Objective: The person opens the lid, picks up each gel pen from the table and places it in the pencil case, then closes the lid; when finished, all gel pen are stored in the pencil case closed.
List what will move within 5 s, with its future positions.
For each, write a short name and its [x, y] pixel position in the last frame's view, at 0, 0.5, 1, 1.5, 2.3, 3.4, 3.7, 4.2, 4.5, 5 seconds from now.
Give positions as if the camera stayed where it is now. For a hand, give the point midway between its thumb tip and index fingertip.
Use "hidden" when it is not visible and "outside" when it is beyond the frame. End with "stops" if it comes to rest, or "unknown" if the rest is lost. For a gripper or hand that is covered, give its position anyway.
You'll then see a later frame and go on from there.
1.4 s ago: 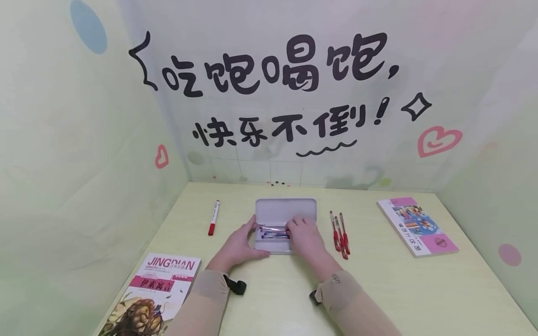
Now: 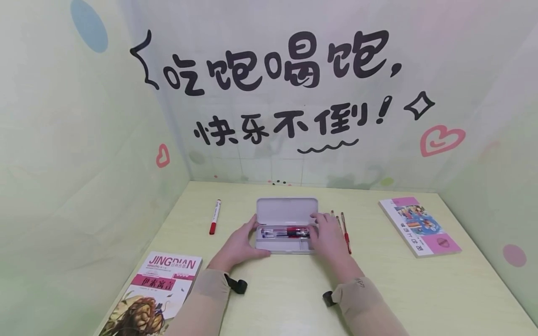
red gel pen: [346, 232] [346, 232] [344, 228] [346, 230] [347, 230] [310, 217] [294, 221] [283, 228] stops
right hand: [312, 222] [338, 222] [348, 230] [354, 240] [354, 240] [320, 223] [304, 226] [292, 231] stops

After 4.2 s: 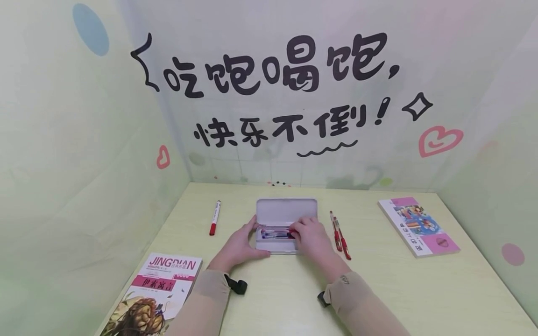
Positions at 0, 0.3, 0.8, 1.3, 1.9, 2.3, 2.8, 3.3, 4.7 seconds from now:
right hand: [292, 234] [291, 236] [291, 237] [290, 236] [317, 221] [340, 227] [347, 238] [353, 243] [351, 235]

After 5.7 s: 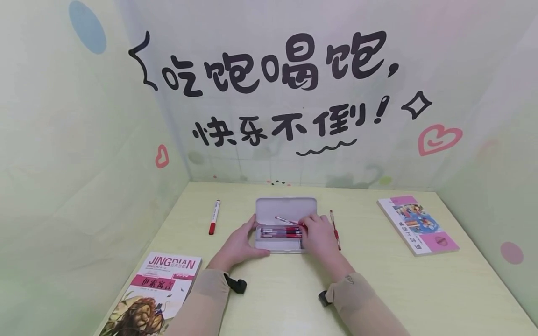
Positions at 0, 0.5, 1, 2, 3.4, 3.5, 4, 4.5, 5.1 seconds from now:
red gel pen: [294, 223] [281, 229] stops
red gel pen: [335, 231] [335, 231] [335, 231] [335, 231] [333, 228] [333, 228] [335, 226] [337, 218] [313, 214]
right hand: [302, 228] [290, 230] [289, 230] [298, 225] [342, 238] [342, 238] [344, 237] [344, 227] [322, 221]

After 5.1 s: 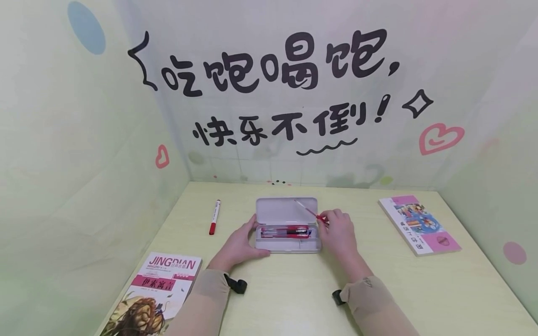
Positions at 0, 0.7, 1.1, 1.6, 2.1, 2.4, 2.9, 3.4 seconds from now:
red gel pen: [314, 214] [288, 222] [283, 228] stops
right hand: [322, 221] [299, 227] [295, 231] [297, 217] [312, 194] [311, 194] [310, 201] [311, 222]

